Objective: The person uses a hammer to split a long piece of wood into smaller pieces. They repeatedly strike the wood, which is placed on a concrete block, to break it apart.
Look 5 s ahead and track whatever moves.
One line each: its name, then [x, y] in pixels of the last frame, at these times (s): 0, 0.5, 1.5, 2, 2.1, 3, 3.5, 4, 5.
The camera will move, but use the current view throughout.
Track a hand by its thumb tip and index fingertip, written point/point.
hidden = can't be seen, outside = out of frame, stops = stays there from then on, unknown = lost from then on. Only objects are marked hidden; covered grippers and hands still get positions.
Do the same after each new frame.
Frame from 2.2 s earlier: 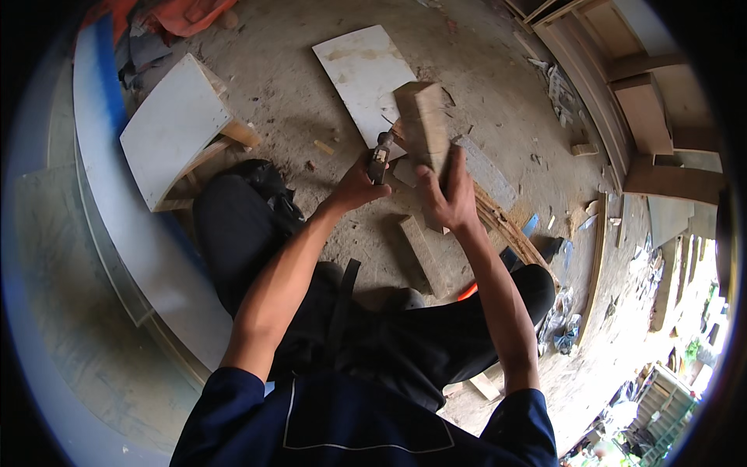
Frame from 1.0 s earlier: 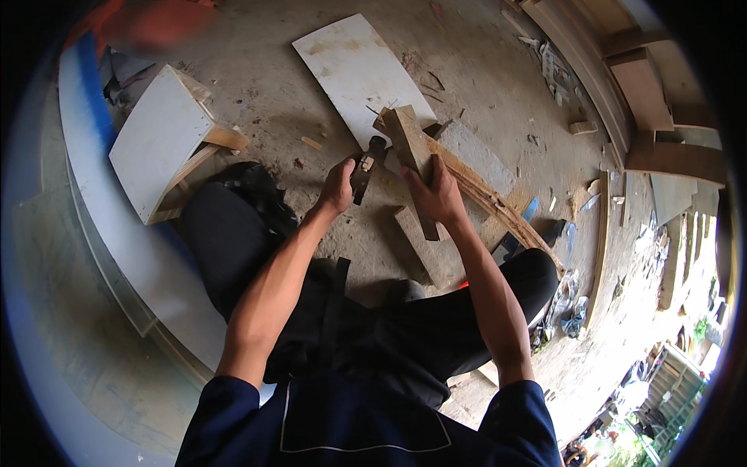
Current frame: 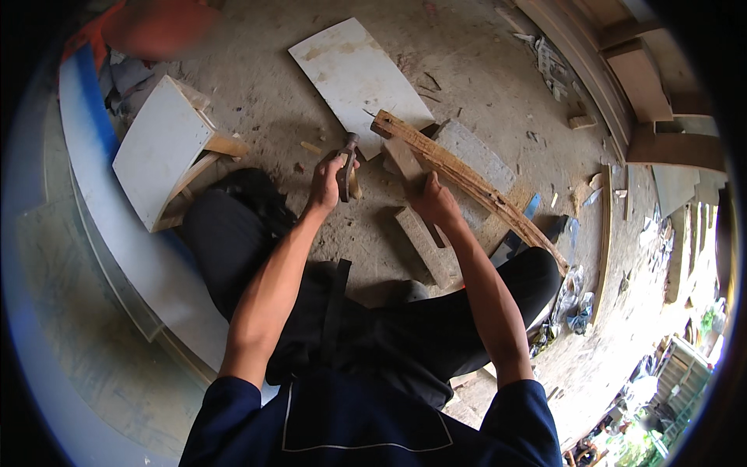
claw hammer with wooden handle: [349, 169] [347, 164] [386, 199] [411, 224] [412, 225] [408, 219] [457, 241] [446, 218] [528, 237]
short wooden block: [416, 187] [416, 210] [427, 218] stops
left hand: [339, 157]/[352, 160] [333, 143]/[351, 156] [380, 144]/[396, 178] [427, 163]/[401, 197] [429, 164]/[403, 198] [422, 167]/[405, 197] [490, 198]/[456, 221] [467, 169]/[450, 194] [452, 191]/[463, 158]
right hand: [407, 191]/[430, 176] [401, 203]/[422, 189] [383, 200]/[393, 194] [389, 223]/[390, 212] [390, 224]/[391, 213] [402, 225]/[407, 217] [424, 233]/[431, 232] [414, 229]/[418, 226] [521, 224]/[516, 233]

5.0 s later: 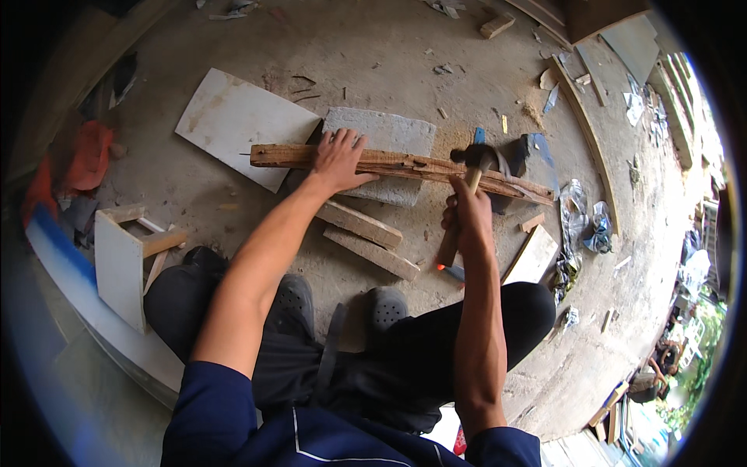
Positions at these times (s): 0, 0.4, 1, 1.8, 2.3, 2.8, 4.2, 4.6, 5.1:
claw hammer with wooden handle: [469, 187] [466, 188] [460, 192] [459, 197] [435, 200] [413, 200] [413, 214] [400, 213] [401, 201]
long cracked wooden beam with nails: [403, 166] [398, 164] [397, 162] [391, 162] [338, 187] [341, 183] [350, 156] stops
left hand: [373, 175]/[365, 136] [373, 178]/[364, 146] [374, 176]/[365, 141] [375, 174]/[348, 149] [318, 162]/[289, 154] [334, 159]/[299, 168] [348, 170]/[356, 138] [338, 170]/[315, 145] [344, 169]/[314, 161]
right hand: [451, 176]/[453, 188] [443, 178]/[446, 196] [436, 187]/[439, 201] [441, 191]/[443, 208] [404, 205]/[428, 211] [387, 217]/[406, 220] [399, 203]/[401, 223] [386, 206]/[391, 224] [383, 194]/[392, 206]

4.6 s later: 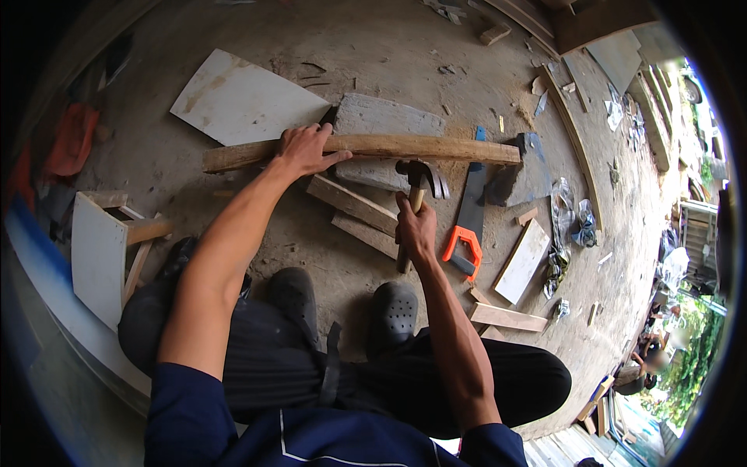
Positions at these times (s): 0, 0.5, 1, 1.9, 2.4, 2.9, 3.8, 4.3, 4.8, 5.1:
claw hammer with wooden handle: [414, 203] [414, 191] [418, 192] [418, 186] [422, 181] [415, 179] [416, 172] [420, 172] [419, 161] [412, 160]
left hand: [352, 158]/[326, 133] [359, 156]/[324, 149] [361, 155]/[327, 148] [360, 150]/[323, 151] [359, 148]/[325, 148] [360, 150]/[327, 148] [363, 144]/[327, 148] [364, 139]/[327, 147] stops
right hand: [401, 195]/[404, 214] [398, 183]/[404, 197] [404, 184]/[409, 188] [408, 186]/[411, 196] [408, 176]/[412, 180] [410, 181]/[414, 184] [410, 176]/[416, 178] [413, 172]/[417, 172] [411, 171]/[418, 163] [410, 169]/[418, 165]

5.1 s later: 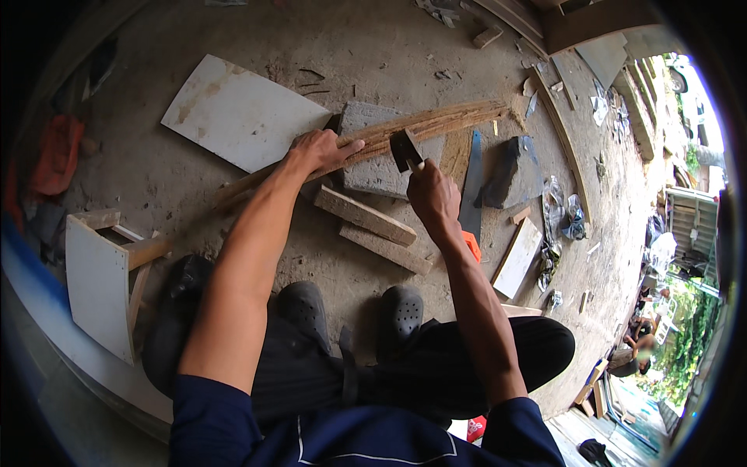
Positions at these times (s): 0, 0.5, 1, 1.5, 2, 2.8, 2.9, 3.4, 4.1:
claw hammer with wooden handle: [417, 169] [395, 196] [415, 185] [405, 187] [456, 184] [449, 169] [444, 169] [446, 154] [438, 140]
long cracked wooden beam with nails: [368, 141] [368, 140] [376, 142] [371, 140] [384, 136] [393, 134] stops
left hand: [366, 148]/[327, 156] [362, 146]/[329, 152] [367, 148]/[330, 156] [369, 143]/[325, 158] [371, 141]/[327, 159] [365, 170]/[347, 143] [367, 171]/[346, 143] [367, 189]/[326, 172] [359, 185]/[332, 163]
right hand: [415, 178]/[422, 173] [403, 191]/[407, 191] [416, 188]/[420, 185] [423, 179]/[427, 177] [454, 203]/[458, 207] [460, 182]/[448, 186] [449, 175]/[441, 180] [440, 143]/[438, 145] [454, 113]/[451, 123]

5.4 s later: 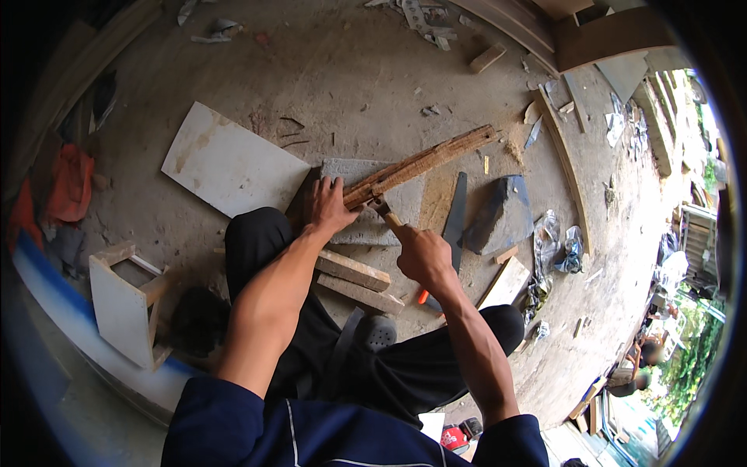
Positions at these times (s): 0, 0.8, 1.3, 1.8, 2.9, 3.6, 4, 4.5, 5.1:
claw hammer with wooden handle: [394, 223] [401, 237] [406, 245] [407, 217] [422, 213] [411, 209] [440, 226] [411, 235] [405, 225]
long cracked wooden beam with nails: [391, 176] [401, 182] [413, 188] [391, 167] [364, 185] [342, 176] [342, 199] [359, 212] [356, 211]
left hand: [359, 210]/[340, 180] [366, 210]/[352, 186] [367, 219]/[367, 183] [368, 196]/[364, 157] [337, 235]/[310, 213] [318, 216]/[299, 196] [295, 237]/[291, 213] [317, 237]/[294, 210] [316, 235]/[293, 218]
right hand: [409, 245]/[406, 239] [413, 273]/[412, 240] [418, 282]/[418, 251] [422, 233]/[421, 232] [433, 211]/[433, 199] [422, 231]/[425, 221] [445, 247]/[450, 251] [397, 244]/[405, 246] [388, 233]/[397, 237]

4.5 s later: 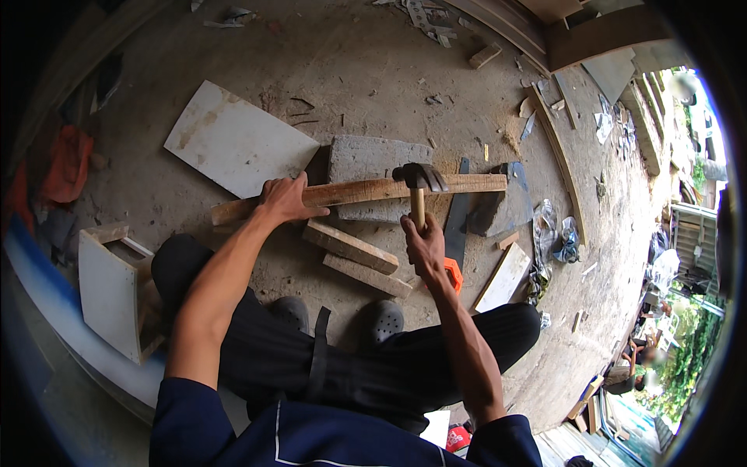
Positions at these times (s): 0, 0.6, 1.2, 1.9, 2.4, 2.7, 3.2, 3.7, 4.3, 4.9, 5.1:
claw hammer with wooden handle: [418, 210] [413, 198] [422, 184] [418, 181] [443, 193] [472, 208] [481, 244] [467, 290] [423, 279] [418, 249] [413, 242]
long cracked wooden beam with nails: [364, 190] [361, 189] [361, 183] [361, 187] [363, 193] [356, 180] [369, 192] [387, 195] [391, 199] stops
left hand: [322, 214]/[297, 189] [321, 212]/[296, 197] [319, 207]/[294, 189] [319, 206]/[294, 184] [311, 208]/[296, 184] [314, 186]/[302, 155] [316, 156]/[321, 135] [362, 140]/[380, 141] [402, 170]/[394, 129] [394, 155]/[355, 132] [395, 158]/[355, 128]
right hand: [405, 218]/[412, 223] [397, 205]/[406, 210] [406, 195]/[413, 199] [405, 189]/[408, 196] [433, 202]/[437, 217] [461, 222]/[462, 231] [473, 263]/[480, 269] [459, 308]/[466, 320] [430, 291]/[439, 285] [419, 251]/[423, 247] [416, 240]/[420, 235]

